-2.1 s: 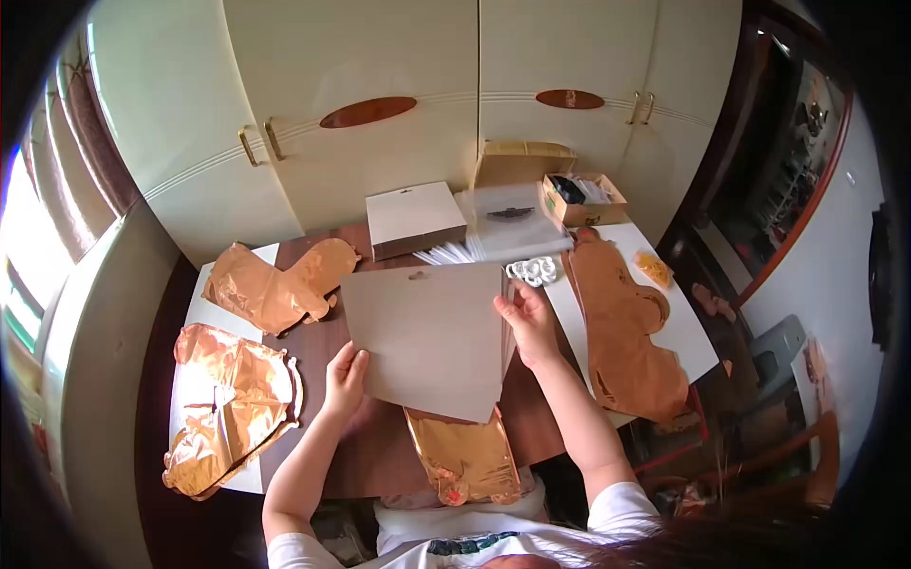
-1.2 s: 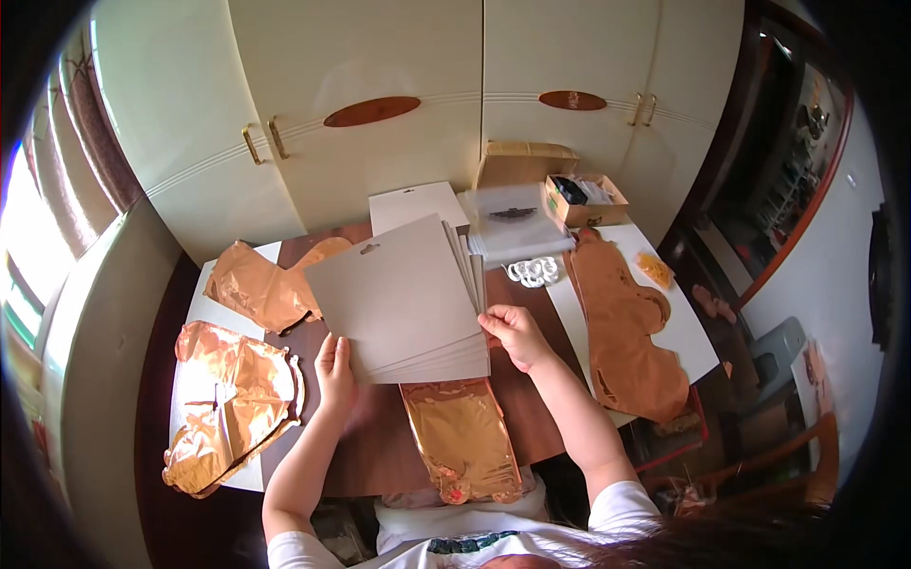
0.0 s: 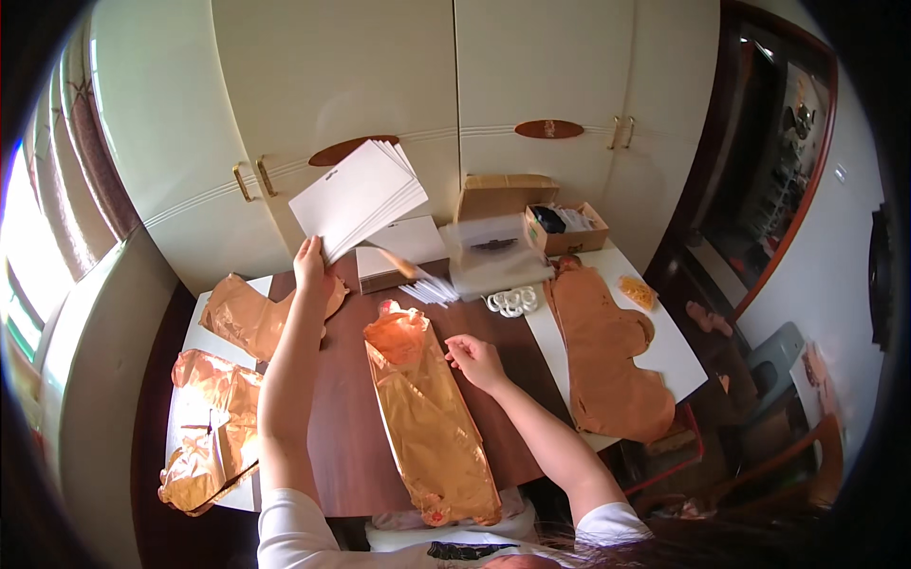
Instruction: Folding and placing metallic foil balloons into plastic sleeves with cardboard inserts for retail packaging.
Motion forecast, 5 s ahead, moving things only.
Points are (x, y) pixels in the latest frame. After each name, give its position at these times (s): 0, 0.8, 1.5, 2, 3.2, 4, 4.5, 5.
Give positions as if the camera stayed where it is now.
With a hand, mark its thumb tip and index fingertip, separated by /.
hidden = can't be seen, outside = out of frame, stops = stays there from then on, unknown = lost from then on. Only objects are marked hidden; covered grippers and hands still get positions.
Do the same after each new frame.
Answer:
stack of grey cardboard inserts: (359, 198) (389, 251) stops
cardboard insert with printed front: hidden hidden (374, 253) (378, 255) (397, 354) (416, 383) (417, 385) (421, 415)
long gold foil balloon: (426, 413) (426, 413) (426, 413) (426, 413) (426, 413) (426, 413) (426, 413) (413, 477)
left hand: (312, 233)/(321, 233) (343, 263)/(346, 264) (341, 271)/(335, 275) (340, 267)/(340, 274) (340, 359)/(347, 364) (380, 410)/(380, 393) (395, 429)/(408, 420) (397, 466)/(413, 454)
right hand: (448, 344)/(445, 343) (441, 349)/(441, 346) (440, 351)/(440, 346) (444, 351)/(445, 346) (465, 326)/(462, 320) (463, 376)/(461, 367) (458, 410)/(444, 408) (466, 438)/(451, 436)

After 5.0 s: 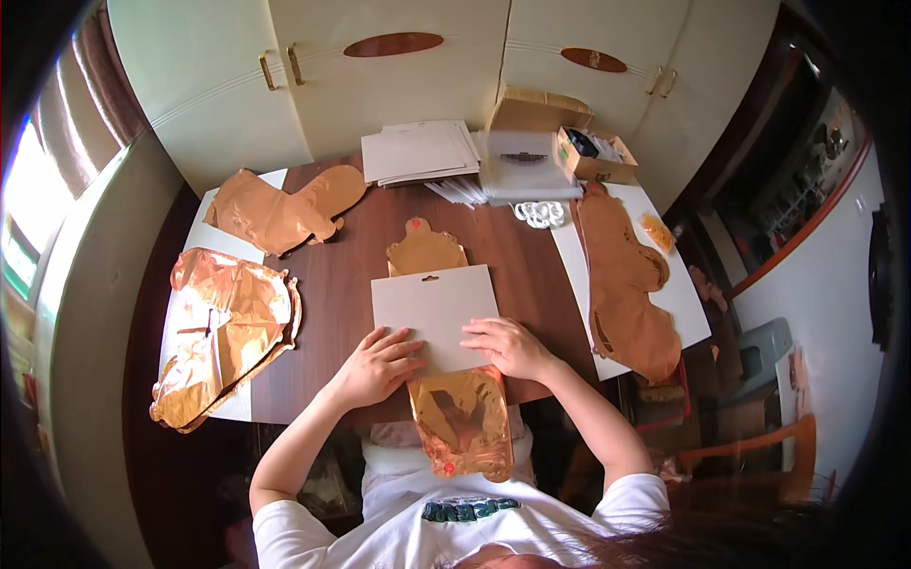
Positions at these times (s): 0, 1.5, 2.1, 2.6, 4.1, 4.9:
cardboard insert with printed front: (436, 320) (438, 322) (433, 319) (430, 345) (428, 358) (428, 358)
long gold foil balloon: (451, 376) (452, 380) (446, 324) (441, 338) (432, 341) (429, 349)
left hand: (406, 374)/(424, 362) (407, 377)/(423, 360) (390, 385)/(404, 374) (406, 388)/(401, 382) (399, 383)/(389, 372) (470, 441)/(454, 389)
right hand: (479, 350)/(464, 346) (496, 397)/(477, 385) (477, 342)/(481, 341) (478, 396)/(483, 364) (473, 366)/(483, 327) (474, 374)/(486, 332)

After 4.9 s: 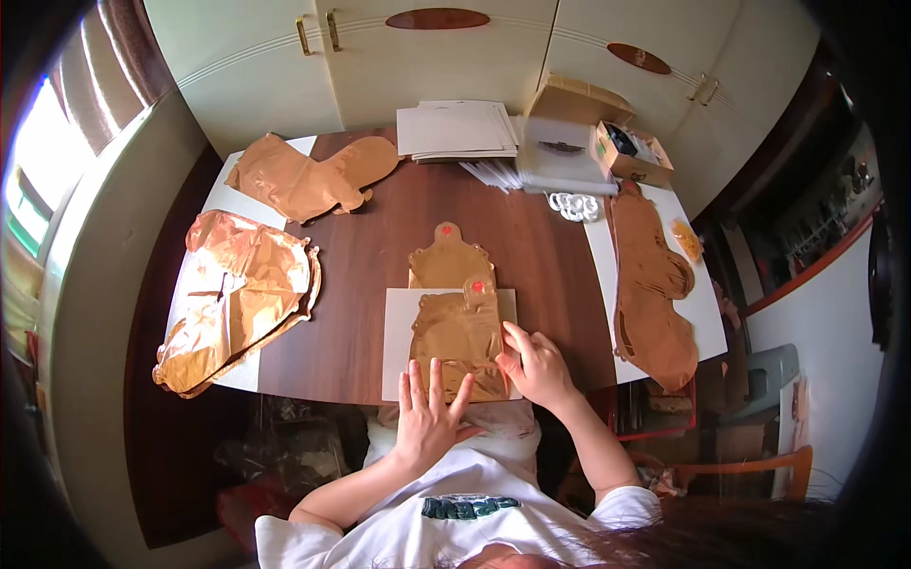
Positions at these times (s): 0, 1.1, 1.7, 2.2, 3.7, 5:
cardboard insert with printed front: (450, 343) (450, 343) (450, 343) (450, 343) (449, 341) (525, 315)
left hand: (479, 429)/(471, 375) (478, 426)/(442, 361) (484, 431)/(478, 367) (484, 430)/(477, 369) (482, 428)/(472, 368) (453, 420)/(438, 371)
right hand: (493, 362)/(510, 319) (488, 381)/(511, 325) (490, 312)/(503, 277) (486, 300)/(485, 272) (500, 286)/(515, 277) (599, 333)/(600, 325)

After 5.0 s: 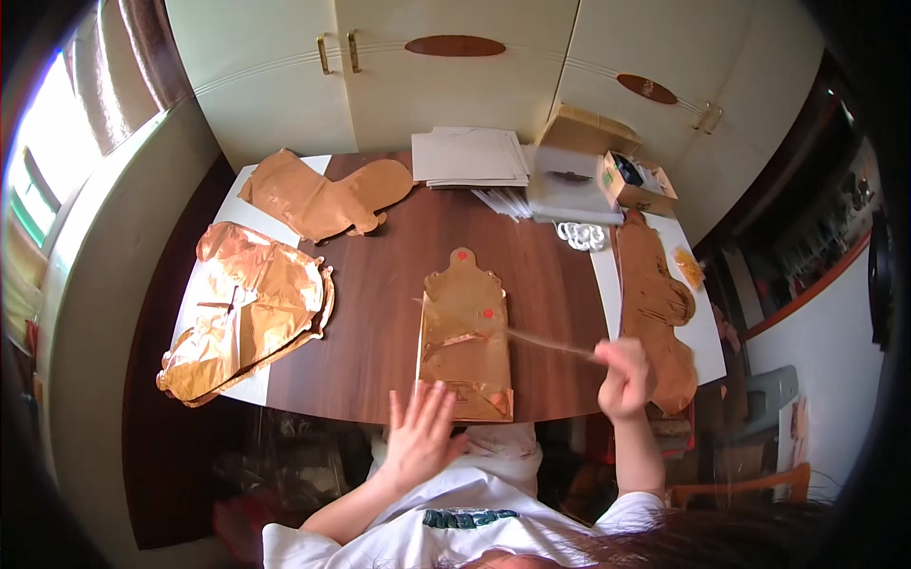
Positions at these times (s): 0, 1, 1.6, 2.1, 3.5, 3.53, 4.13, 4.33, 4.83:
cardboard insert with printed front: (541, 343) (475, 396) (474, 386) hidden (472, 389) stops
long gold foil balloon: (465, 349) (466, 313) (463, 309) (464, 305) (463, 378) stops
left hand: (460, 441)/(448, 392) (485, 425)/(486, 383) (486, 417)/(484, 372) unknown
right hand: (606, 359)/(608, 352) (495, 321)/(497, 291) (491, 320)/(494, 293) (481, 294)/(495, 256) (494, 373)/(480, 362) (494, 375)/(480, 363) (488, 385)/(484, 382) (488, 384)/(484, 379) (480, 397)/(474, 351)

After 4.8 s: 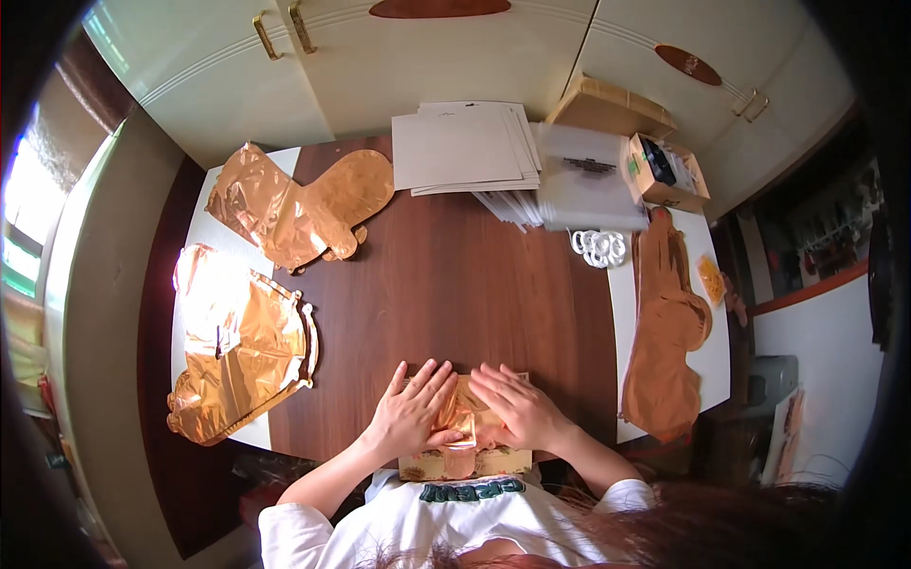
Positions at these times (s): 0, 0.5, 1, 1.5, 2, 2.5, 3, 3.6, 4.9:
left hand: (461, 432)/(451, 373) (450, 436)/(429, 372) (429, 434)/(398, 373) (442, 430)/(437, 385) (447, 448)/(432, 395) (420, 404)/(413, 383) (413, 391)/(409, 382) (405, 384)/(396, 376) (435, 412)/(417, 366)
right hand: (475, 437)/(470, 389) (476, 421)/(483, 371) (477, 430)/(487, 368) (481, 436)/(482, 376) (481, 441)/(483, 377) (481, 438)/(483, 373) stops

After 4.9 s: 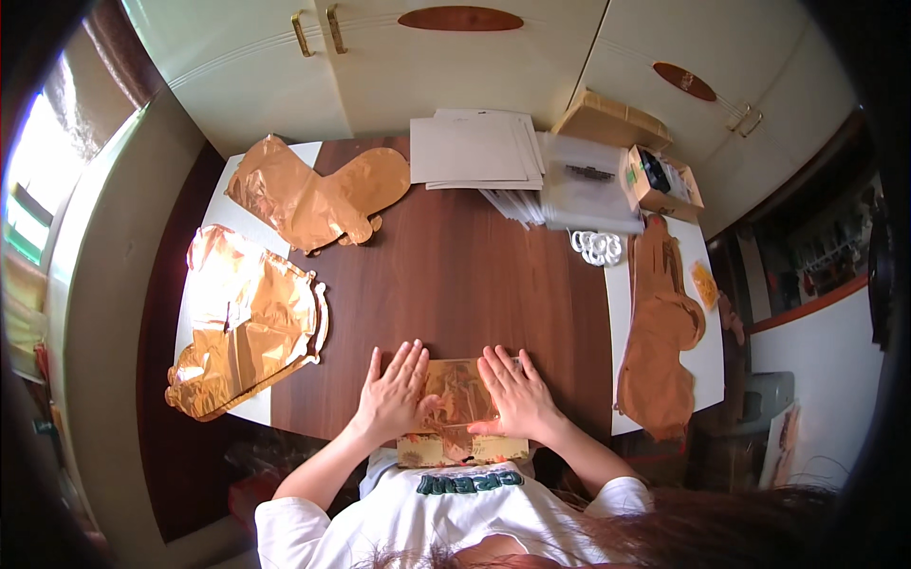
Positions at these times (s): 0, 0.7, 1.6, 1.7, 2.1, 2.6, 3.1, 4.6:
long gold foil balloon: (458, 397) (457, 405) (455, 394) (455, 394) (455, 394) (456, 393) (463, 384) (467, 381)
left hand: (435, 397)/(420, 351) (481, 401)/(488, 354) stops
right hand: (470, 429)/(485, 357) (472, 425)/(489, 366) (470, 408)/(471, 404) (467, 412)/(469, 408) (461, 415)/(464, 407) (461, 432)/(464, 416) (460, 452)/(467, 415) (481, 397)/(488, 350)

